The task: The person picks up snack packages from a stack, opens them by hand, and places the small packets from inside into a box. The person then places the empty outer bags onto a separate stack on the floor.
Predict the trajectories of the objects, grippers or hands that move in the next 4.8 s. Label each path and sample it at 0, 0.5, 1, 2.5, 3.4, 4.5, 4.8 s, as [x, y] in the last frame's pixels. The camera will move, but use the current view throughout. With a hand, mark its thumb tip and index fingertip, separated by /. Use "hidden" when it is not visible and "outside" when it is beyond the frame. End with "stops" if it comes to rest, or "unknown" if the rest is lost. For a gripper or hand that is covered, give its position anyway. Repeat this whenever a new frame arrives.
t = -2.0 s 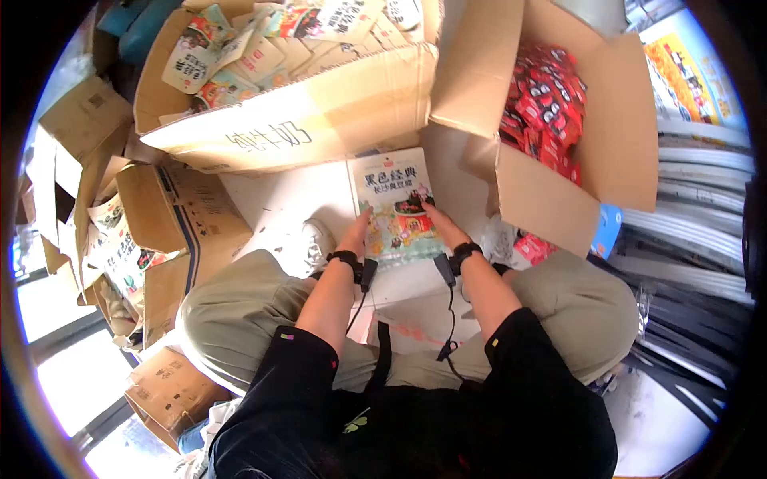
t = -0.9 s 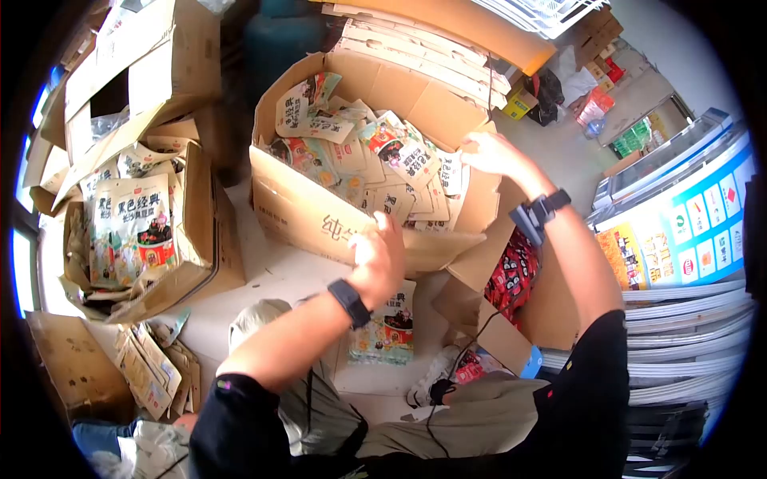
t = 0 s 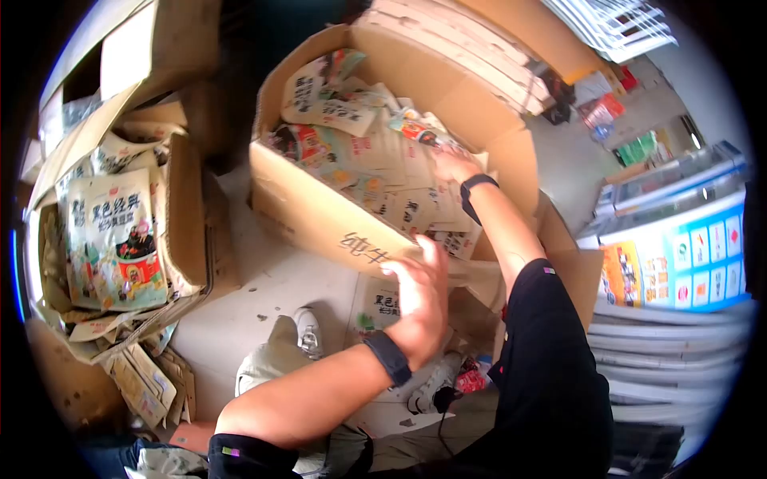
cream printed snack bag: [425, 135] [475, 169] [547, 177] [425, 372] [515, 314] [480, 350] [481, 359]
left hand: [419, 274]/[422, 238] [430, 269]/[419, 235] [488, 276]/[475, 244] [479, 364]/[475, 355] [539, 315]/[523, 313] [508, 343]/[499, 340] [507, 344]/[501, 345]
right hand: [438, 169]/[435, 154] [479, 148]/[489, 142] [601, 177]/[594, 162] [523, 346]/[528, 319] [554, 328]/[552, 311] [517, 337]/[517, 336] [523, 338]/[522, 342]

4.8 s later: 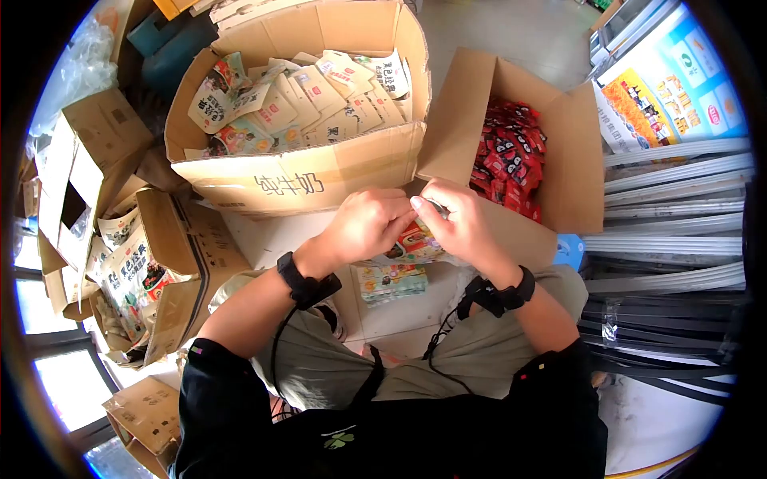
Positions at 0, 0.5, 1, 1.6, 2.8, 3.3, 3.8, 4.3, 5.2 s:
cream printed snack bag: [410, 242] [416, 240] [421, 232] [427, 228] [416, 227] [413, 224] [420, 225] [425, 216] [400, 175]
left hand: [410, 212]/[404, 216] [411, 208]/[412, 202] [423, 211]/[420, 212] [419, 206]/[421, 201] [399, 215]/[412, 206] [391, 222]/[399, 216] [385, 226]/[403, 210] [382, 237]/[404, 221] [334, 137]/[347, 142]
right hand: [418, 196]/[427, 203] [416, 189]/[427, 199] [428, 196]/[438, 201] [435, 195]/[445, 197] [422, 185]/[430, 193] [416, 208]/[421, 211] [429, 190]/[434, 195] [461, 171]/[460, 172] [480, 185]/[454, 175]

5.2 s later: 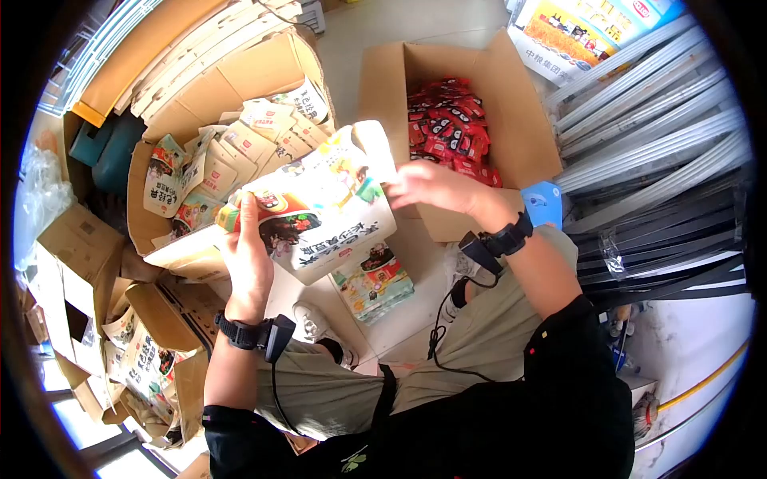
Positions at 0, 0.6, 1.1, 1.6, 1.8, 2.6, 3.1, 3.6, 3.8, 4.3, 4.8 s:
cream printed snack bag: [314, 204] [413, 171] [460, 107] [439, 140] [398, 153] [361, 172] [390, 176] [380, 180] [359, 183] [344, 216] [327, 287]
left hand: [244, 194]/[259, 192] [335, 161]/[345, 152] [411, 103]/[425, 106] [360, 110]/[381, 108] [349, 152]/[348, 131] [312, 186]/[302, 161] [342, 149]/[338, 135] [320, 147]/[321, 138] [289, 163]/[288, 153] [264, 187]/[265, 173] [336, 267]/[333, 257]
right hand: [391, 182]/[372, 181] [459, 144]/[445, 143] [514, 101]/[505, 100] [492, 106]/[474, 104] [454, 128]/[437, 121] [422, 129]/[409, 127] [443, 134]/[432, 135] [430, 152]/[423, 148] [418, 160]/[410, 151] [404, 194]/[412, 194] [374, 251]/[367, 248]

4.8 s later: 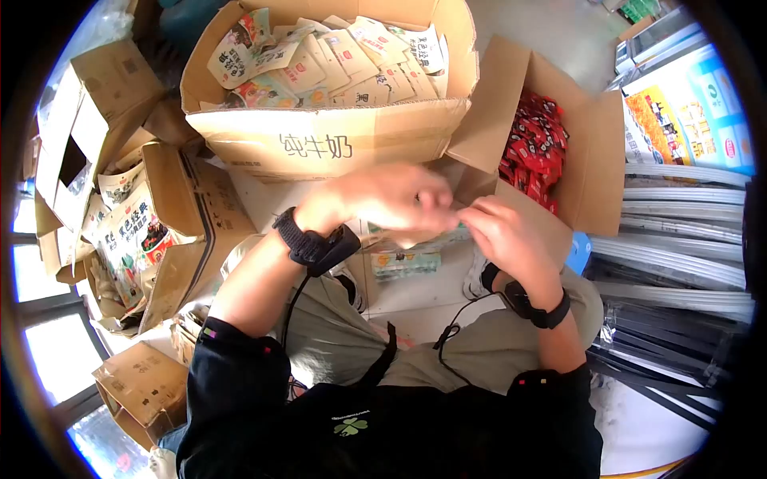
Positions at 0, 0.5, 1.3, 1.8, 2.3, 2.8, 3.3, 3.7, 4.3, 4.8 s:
cream printed snack bag: [413, 235] [425, 203] [428, 235] [405, 211] [388, 199] [383, 192] [398, 210] [398, 209] [401, 225] [399, 225]
left hand: [449, 222]/[437, 209] [423, 225]/[431, 216] [422, 265]/[386, 263] [391, 270]/[389, 261] [383, 234]/[379, 227] [381, 238]/[384, 227] [382, 258]/[390, 242] [384, 257]/[392, 237] [397, 220]/[371, 217] [420, 144]/[407, 131]
right hand: [473, 222]/[468, 215] [467, 205]/[464, 190] [467, 250]/[460, 246] [433, 229]/[432, 225] [414, 232]/[417, 222] [402, 257]/[391, 247] [412, 262]/[408, 262] [413, 262]/[409, 261] [409, 239]/[408, 235] [366, 215]/[367, 212]

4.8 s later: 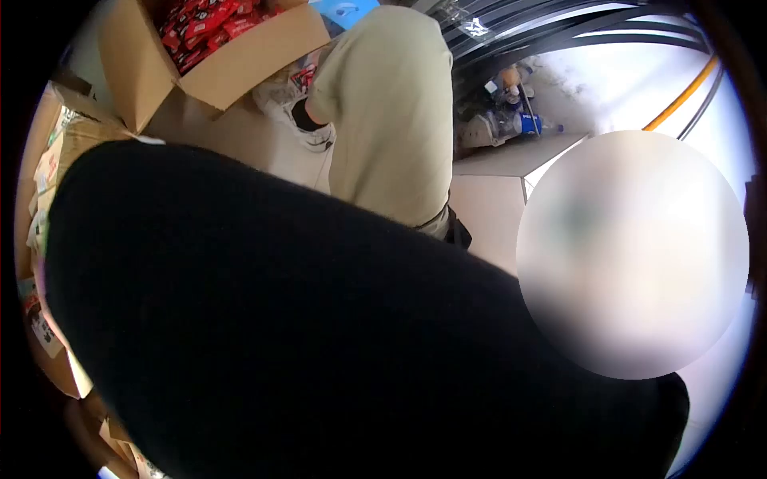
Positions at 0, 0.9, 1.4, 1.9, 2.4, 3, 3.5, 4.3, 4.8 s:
cream printed snack bag: [68, 225] [68, 225] [68, 225] [79, 233] hidden [68, 90] [111, 157] [88, 186] [107, 179]
left hand: [51, 252]/[52, 247] [78, 268]/[52, 270] [82, 283]/[62, 278] [85, 282]/[62, 279] [80, 256]/[70, 263] unknown
right hand: [161, 256]/[162, 250] [56, 227]/[58, 221] unknown

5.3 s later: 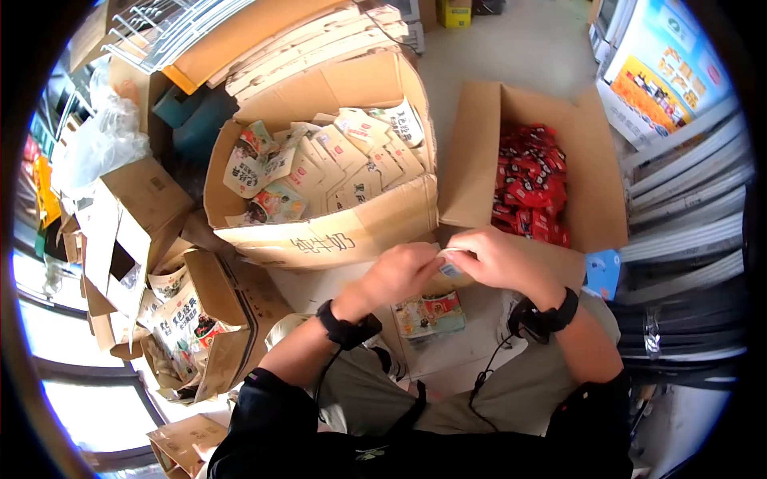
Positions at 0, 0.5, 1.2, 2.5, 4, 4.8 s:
cream printed snack bag: [441, 271] [447, 271] [431, 262] [459, 246] [444, 268] [430, 267]
left hand: [441, 260]/[429, 262] [446, 261]/[441, 262] [424, 242]/[418, 245] [424, 272]/[451, 251] [435, 283]/[458, 264] [431, 290]/[454, 278]
right hand: [451, 254]/[456, 253] [443, 246]/[452, 252] [442, 237]/[445, 243] [494, 191]/[496, 195] [486, 263]/[503, 256] [490, 249]/[503, 253]

